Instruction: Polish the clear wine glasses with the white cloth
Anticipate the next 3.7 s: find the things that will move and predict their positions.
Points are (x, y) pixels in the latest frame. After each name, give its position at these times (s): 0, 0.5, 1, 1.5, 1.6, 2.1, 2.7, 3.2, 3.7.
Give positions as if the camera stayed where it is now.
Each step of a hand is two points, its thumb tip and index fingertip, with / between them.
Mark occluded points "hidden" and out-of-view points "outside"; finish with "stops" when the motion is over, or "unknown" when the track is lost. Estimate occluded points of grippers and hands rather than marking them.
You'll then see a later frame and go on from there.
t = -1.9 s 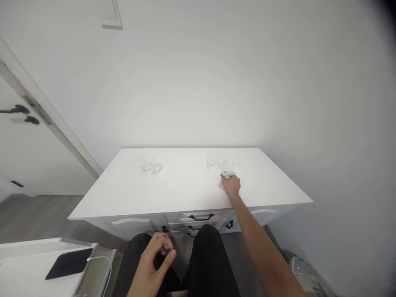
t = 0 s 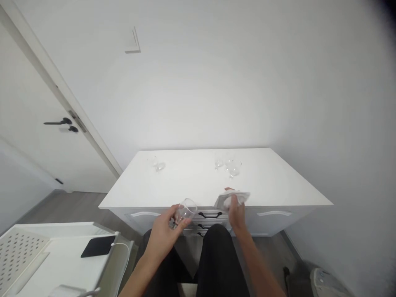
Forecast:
white cloth: (231, 199) (218, 235) (209, 285) (225, 251) (217, 255) (219, 261) (211, 280) (210, 263) (204, 262)
clear wine glass: (184, 212) (189, 255) outside (215, 261) (206, 268) (212, 279) (206, 293) (203, 279) (196, 276)
left hand: (188, 216)/(184, 210) (191, 256)/(186, 237) outside/(197, 292) (197, 256)/(198, 253) (188, 253)/(190, 255) (189, 243)/(188, 249) (189, 233)/(186, 241) (188, 233)/(185, 245) (178, 229)/(181, 235)
right hand: (234, 194)/(227, 193) (221, 233)/(212, 225) (219, 291)/(206, 248) (230, 248)/(222, 221) (228, 252)/(216, 223) (224, 265)/(213, 239) outside (212, 287)/(211, 275) (202, 276)/(199, 248)

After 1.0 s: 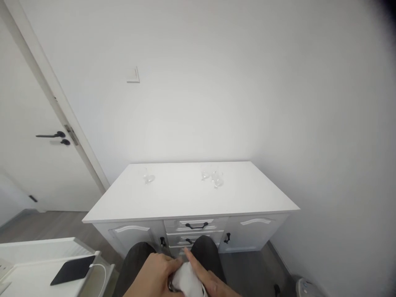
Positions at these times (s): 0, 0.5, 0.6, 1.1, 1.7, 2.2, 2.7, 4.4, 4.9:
white cloth: (189, 280) (204, 249) (197, 253) (197, 257) (189, 271) (191, 261) (185, 260) (190, 262) (180, 289)
clear wine glass: (178, 278) (190, 246) (182, 251) (185, 256) (180, 268) (180, 263) (175, 262) (173, 269) (165, 294)
left hand: (188, 292)/(177, 287) (179, 252)/(179, 251) (171, 249)/(172, 253) (171, 237)/(171, 247) (172, 233)/(170, 244) (171, 234)/(169, 248) (163, 231)/(166, 239) (163, 248)/(162, 255) (166, 244)/(160, 261)
right hand: (196, 281)/(188, 250) (207, 244)/(203, 224) (205, 246)/(198, 226) (201, 257)/(194, 239) (187, 293)/(169, 294) (191, 281)/(191, 272) (182, 271)/(182, 248) (190, 268)/(187, 254) outside

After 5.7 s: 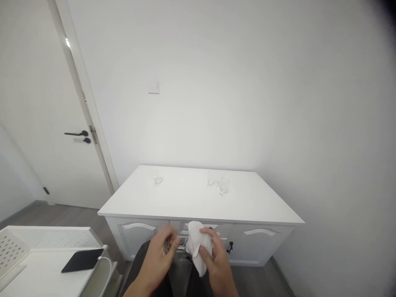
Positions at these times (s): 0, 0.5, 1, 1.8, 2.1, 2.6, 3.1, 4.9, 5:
white cloth: (198, 245) (223, 229) (211, 245) (203, 248) (198, 253) (177, 282) (182, 288) (204, 221) (213, 202)
clear wine glass: (188, 246) (188, 233) (197, 237) (199, 241) (208, 238) (182, 250) (176, 255) (211, 213) (218, 194)
left hand: (181, 238)/(178, 245) (185, 245)/(176, 260) (193, 251)/(188, 265) (193, 257)/(187, 276) (204, 270)/(201, 262) (198, 254)/(192, 246) (182, 251)/(179, 242) (192, 251)/(188, 231) (187, 249)/(185, 240)
right hand: (200, 246)/(199, 236) (226, 233)/(227, 221) (219, 241)/(208, 239) (203, 240)/(193, 232) (196, 240)/(204, 233) (166, 287)/(167, 279) (176, 276)/(174, 268) (201, 218)/(199, 220) (208, 201)/(210, 200)

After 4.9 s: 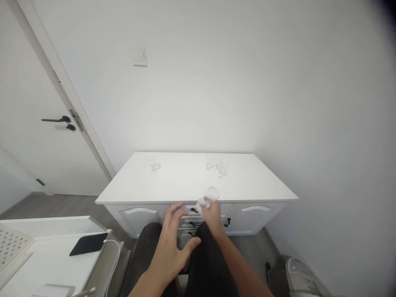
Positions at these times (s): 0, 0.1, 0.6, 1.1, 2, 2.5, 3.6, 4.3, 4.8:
white cloth: (204, 204) (212, 186) (207, 187) (202, 187) (201, 187) hidden (209, 221) (197, 230) (197, 227)
clear wine glass: (211, 196) (217, 178) (214, 174) (211, 171) stops
clear wine glass: (155, 165) (155, 165) (155, 165) (155, 165) (152, 163) (179, 189) (194, 221) (188, 235) (188, 233)
left hand: (194, 236)/(189, 216) (189, 234)/(186, 225) (191, 249)/(189, 240) (157, 196)/(155, 200) (149, 163)/(153, 162) (184, 193)/(181, 188) (193, 236)/(197, 219) (192, 241)/(192, 237) (193, 245)/(190, 242)
right hand: (200, 202)/(199, 204) (207, 185)/(209, 183) unknown

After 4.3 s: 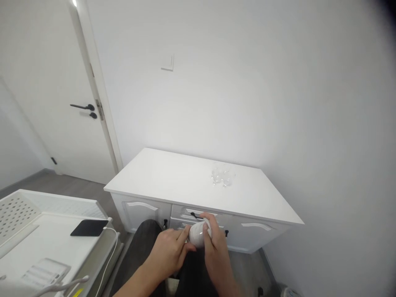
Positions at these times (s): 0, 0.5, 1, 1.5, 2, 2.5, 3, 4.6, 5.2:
white cloth: (200, 233) (201, 230) (201, 234) (203, 238) (202, 239) (204, 234) (199, 226) (201, 234) (196, 250)
clear wine glass: (196, 235) (195, 234) (196, 237) (198, 243) (197, 244) (200, 237) (191, 217) (202, 223) (192, 225)
left hand: (195, 244)/(194, 239) (195, 248)/(192, 244) (190, 248)/(197, 231) (194, 252)/(188, 266) (193, 249)/(185, 272) (195, 238)/(185, 260) (186, 227)/(181, 246) (198, 234)/(197, 255) (201, 232)/(201, 222)
right hand: (206, 226)/(201, 219) (208, 218)/(203, 218) (210, 218)/(203, 220) (206, 236)/(204, 235) (207, 233)/(203, 236) (213, 228)/(207, 228) (206, 223)/(198, 210) (188, 230)/(190, 225) (186, 248)/(191, 257)

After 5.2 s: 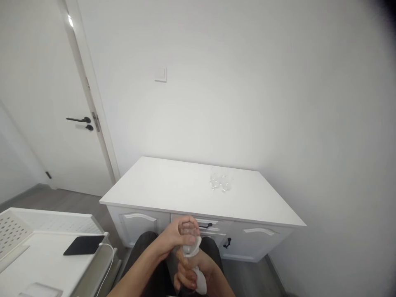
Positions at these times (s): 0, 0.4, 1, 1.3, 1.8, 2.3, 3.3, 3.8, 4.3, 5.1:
white cloth: (195, 262) (191, 261) (208, 227) (209, 233) (188, 232) (203, 228) (230, 203) (209, 199) stops
clear wine glass: (189, 235) (185, 230) (174, 225) (178, 228) (174, 224) (199, 220) (231, 192) stops
left hand: (198, 242)/(199, 231) (199, 232)/(194, 228) (170, 217)/(167, 216) (175, 218)/(175, 219) (178, 213)/(178, 215) (203, 237)/(198, 215) (172, 211)/(172, 214) (174, 195)/(173, 196) stops
right hand: (184, 260)/(190, 270) (177, 254)/(187, 261) (210, 212)/(203, 210) (199, 223)/(200, 234) (188, 231)/(186, 228) (199, 225)/(200, 228) (225, 203)/(228, 203) (210, 202)/(211, 201) stops

